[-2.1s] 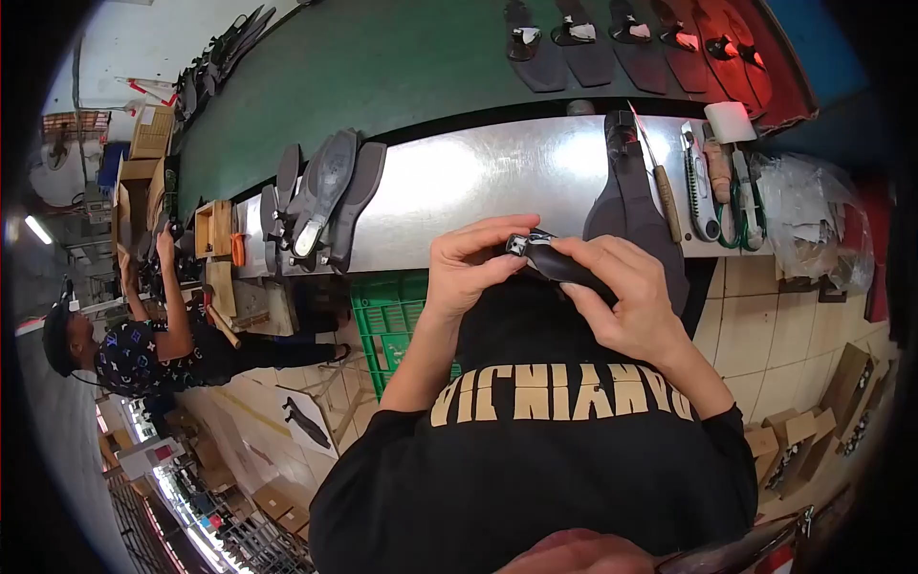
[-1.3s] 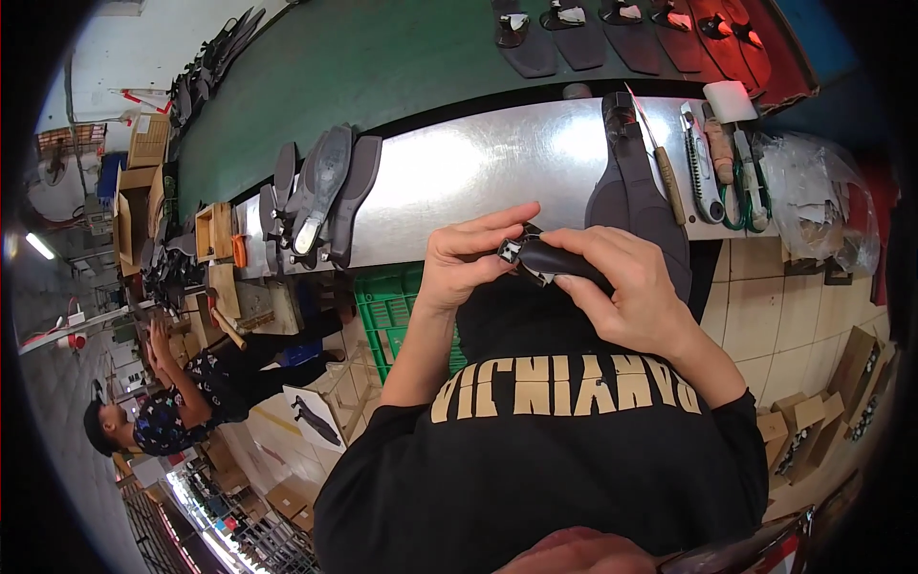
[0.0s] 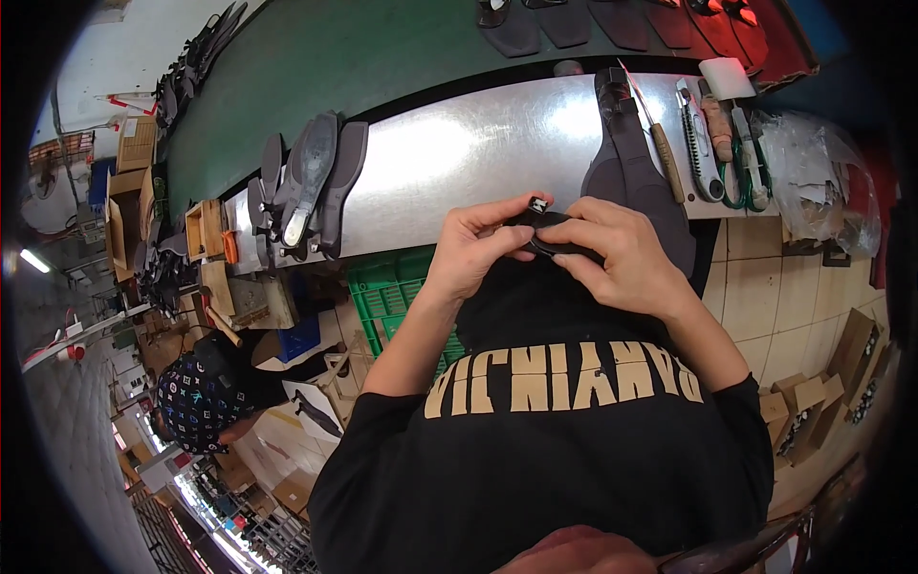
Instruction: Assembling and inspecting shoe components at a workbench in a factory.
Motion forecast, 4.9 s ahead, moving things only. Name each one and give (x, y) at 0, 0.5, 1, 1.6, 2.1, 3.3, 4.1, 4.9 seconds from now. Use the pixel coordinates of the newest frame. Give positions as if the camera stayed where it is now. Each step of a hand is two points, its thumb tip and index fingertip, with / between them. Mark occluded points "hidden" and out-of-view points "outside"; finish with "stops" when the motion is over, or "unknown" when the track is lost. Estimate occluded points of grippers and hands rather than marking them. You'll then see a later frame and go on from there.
black shoe sole: (562, 237) (566, 246) (561, 250) (556, 257) (552, 268) (514, 141) (556, 139) (567, 149)
black shoe heel: (535, 214) (535, 217) (518, 227) (526, 260) (519, 272) (471, 224) (506, 219) (484, 224)
wooden-handled knife: (657, 136) (657, 136) (657, 136) (657, 136) (657, 136) hidden (532, 225) (524, 233)
left hand: (520, 233)/(537, 196) (522, 234)/(539, 197) (508, 217)/(536, 190) (523, 225)/(547, 223) (531, 246)/(539, 244) (462, 190)/(476, 189) (460, 170)/(510, 178) (409, 186)/(491, 191)
right hand: (571, 256)/(556, 235) (560, 268)/(562, 246) (554, 277)/(554, 252) (560, 256)/(577, 250) (554, 267)/(562, 253) (614, 199)/(596, 167) (551, 241)/(539, 202) (548, 246)/(537, 239)

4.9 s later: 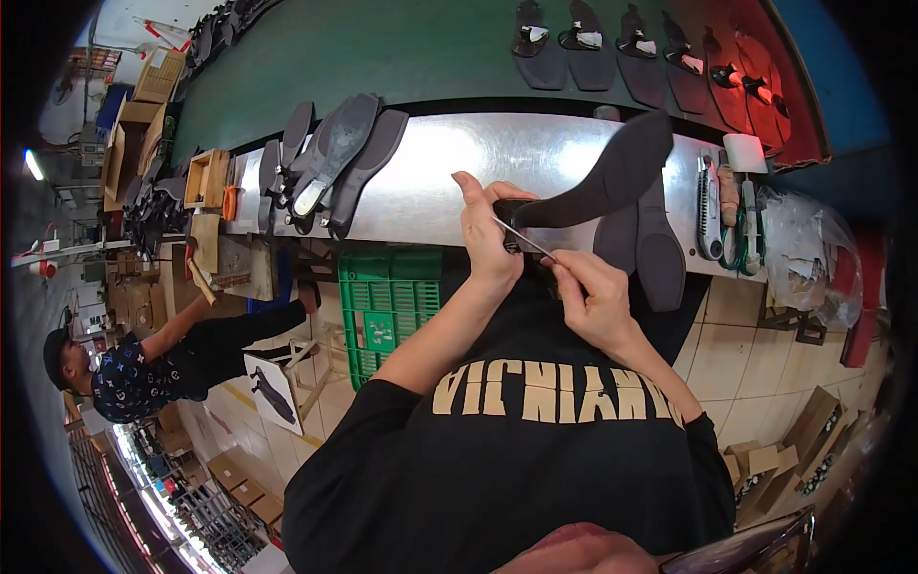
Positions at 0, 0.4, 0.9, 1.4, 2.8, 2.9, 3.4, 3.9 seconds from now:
black shoe sole: (602, 184) (466, 131) (505, 140) (543, 140) (549, 172) (494, 164) (296, 162) (282, 150)
black shoe heel: (511, 234) (518, 235) (527, 233) hidden (552, 247) (502, 226) (275, 223) hidden
wooden-handled knife: (542, 251) (555, 236) (551, 260) (565, 213) (599, 188) (580, 182) (679, 175) (678, 177)
left hand: (450, 181)/(523, 206) (487, 170)/(522, 191) (482, 167)/(530, 192) (500, 179)/(556, 200) (537, 204)/(551, 205) (508, 204)/(513, 188) (269, 169)/(253, 168) (309, 160)/(293, 179)
right hand: (563, 268)/(556, 259) (575, 251)/(575, 247) (562, 273)/(562, 264) (566, 226)/(573, 216) (574, 226)/(576, 220) (577, 218)/(574, 185) (685, 197)/(686, 176) (686, 198)/(687, 178)

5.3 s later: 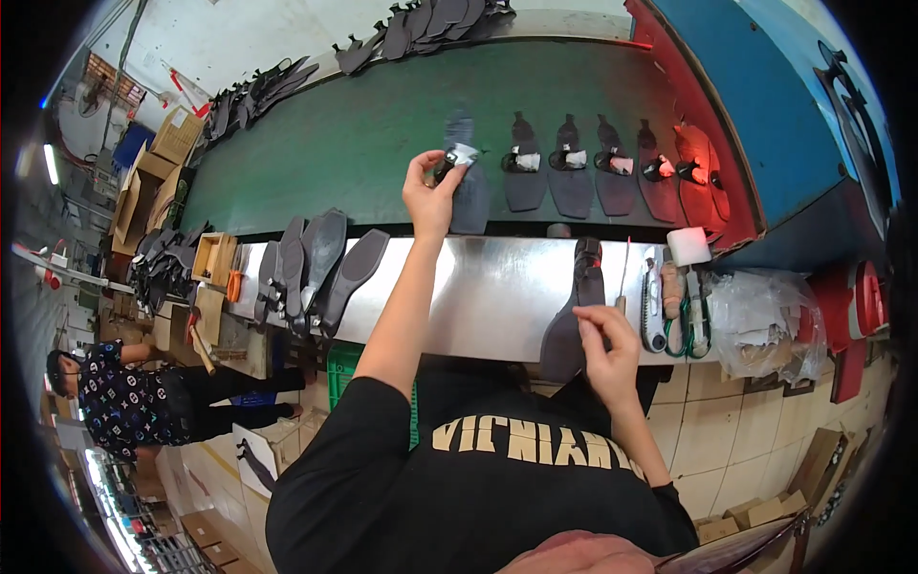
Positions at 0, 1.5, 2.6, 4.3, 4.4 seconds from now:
black shoe sole: (466, 187) (539, 354) (531, 366) (521, 365) (521, 365)
black shoe heel: (455, 159) (491, 326) (499, 359) (491, 355) (489, 361)
left hand: (460, 165)/(448, 153) (486, 344)/(492, 316) (479, 366)/(499, 348) (485, 340)/(508, 328) (486, 340)/(508, 330)
right hand: (586, 323)/(581, 315) (537, 371)/(537, 336) (529, 381)/(526, 349) (526, 368)/(535, 357) (527, 369)/(536, 360)

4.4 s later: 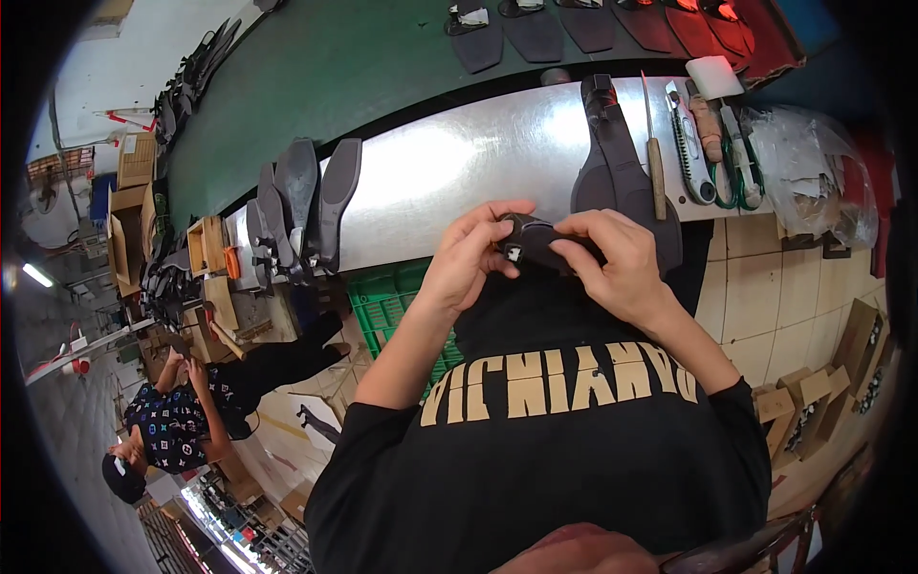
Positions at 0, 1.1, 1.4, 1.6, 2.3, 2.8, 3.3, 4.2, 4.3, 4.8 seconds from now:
wooden-handled knife: (654, 149) (654, 149) (633, 122) (650, 130) (532, 217) (572, 184) (564, 199) (572, 178) (567, 192) (522, 241)
black shoe sole: (552, 244) (558, 247) (501, 159) (501, 153) (553, 144) (542, 146) (566, 163) (561, 150) (556, 155) (573, 174)
black shoe heel: (514, 247) (466, 248) (453, 233) (465, 230) (496, 235) (502, 236) (504, 246) (506, 236) (502, 235) (494, 238)
left hand: (503, 223)/(527, 205) (473, 224)/(482, 213) (442, 208)/(459, 193) (454, 195)/(473, 193) (487, 192)/(500, 197) (480, 182)/(497, 193) (495, 190)/(510, 200) (487, 188)/(511, 196) (470, 187)/(502, 195) (437, 190)/(495, 210)
right hand: (562, 247)/(571, 234) (593, 191)/(589, 171) (647, 146)/(650, 113) (643, 168)/(636, 129) (553, 242)/(536, 204) (547, 215)/(544, 208) (545, 222)/(547, 223) (560, 206)/(550, 210) (567, 212)/(551, 193) (536, 256)/(525, 222)

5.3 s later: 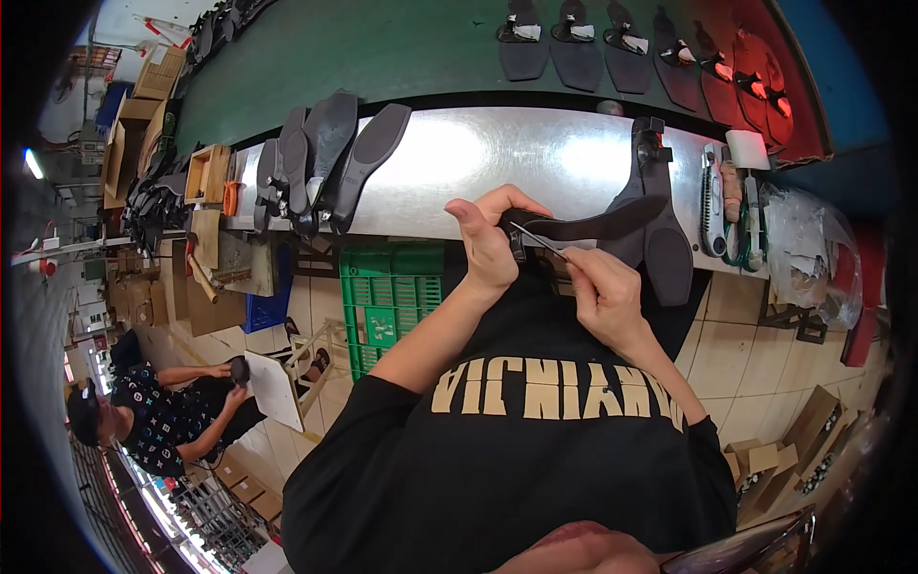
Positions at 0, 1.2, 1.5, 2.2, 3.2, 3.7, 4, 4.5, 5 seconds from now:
wooden-handled knife: (552, 248) (559, 237) (545, 250) (581, 207) (573, 244) (579, 227) (622, 284) (636, 276) (595, 193)
black shoe sole: (602, 225) (520, 153) (520, 128) (505, 165) (477, 177) (483, 167) (399, 132) (282, 258) hidden
black shoe heel: (518, 241) (508, 237) (514, 240) (570, 214) (566, 229) (552, 234) (431, 191) hidden hidden
left hand: (440, 207)/(536, 220) (460, 163)/(531, 195) (458, 165)/(534, 201) (549, 209)/(551, 171) (554, 250)/(544, 195) (541, 239)/(537, 198) (409, 186)/(425, 159) (281, 274)/(273, 270) (418, 241)/(423, 243)
right hand: (575, 263)/(572, 253) (570, 256)/(573, 254) (552, 270)/(555, 269) (590, 233)/(575, 200) (574, 250)/(553, 236) (576, 235)/(548, 232) (629, 221)/(606, 196) (655, 204)/(631, 189) (606, 207)/(589, 187)

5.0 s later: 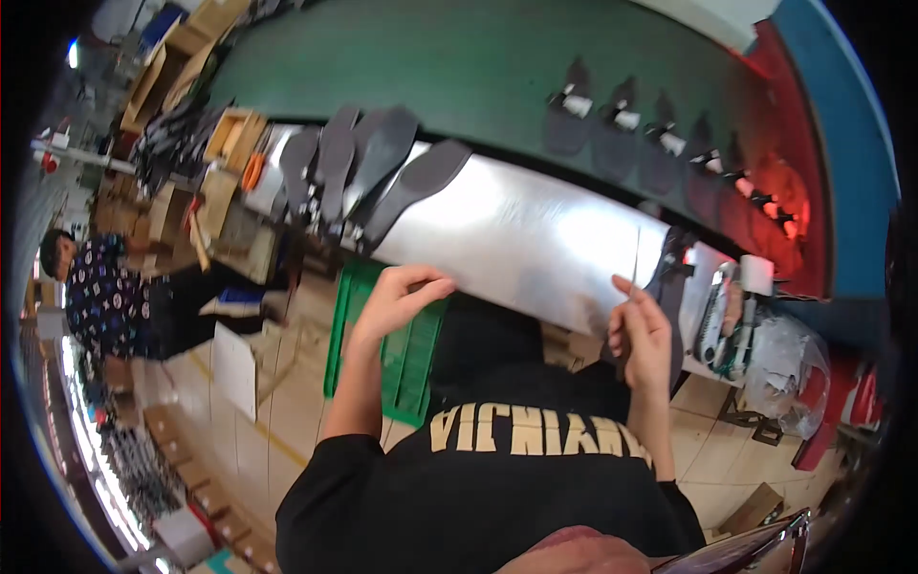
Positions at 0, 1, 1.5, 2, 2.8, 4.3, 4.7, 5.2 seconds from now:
wooden-handled knife: (631, 294) (719, 292) (742, 332) stops
black shoe sole: (568, 118) (568, 118) (662, 277) (589, 323) (579, 329) (566, 328) (561, 336) (557, 338)
black shoe heel: (571, 102) (569, 87) (590, 289) (578, 297) (577, 304) (587, 314) (583, 313) (576, 313)
left hand: (445, 283)/(447, 284) (567, 106)/(562, 90) (580, 292)/(596, 271) (568, 309)/(582, 280) (563, 318)/(578, 295) (566, 320)/(591, 299) (564, 320)/(587, 298) (565, 297)/(586, 285)
right hand: (631, 304)/(620, 281) (703, 308)/(713, 290) (667, 342)/(681, 327) (609, 362)/(629, 328) (607, 362)/(623, 327) (592, 349)/(597, 340) (577, 362)/(591, 344) (582, 357)/(594, 343)

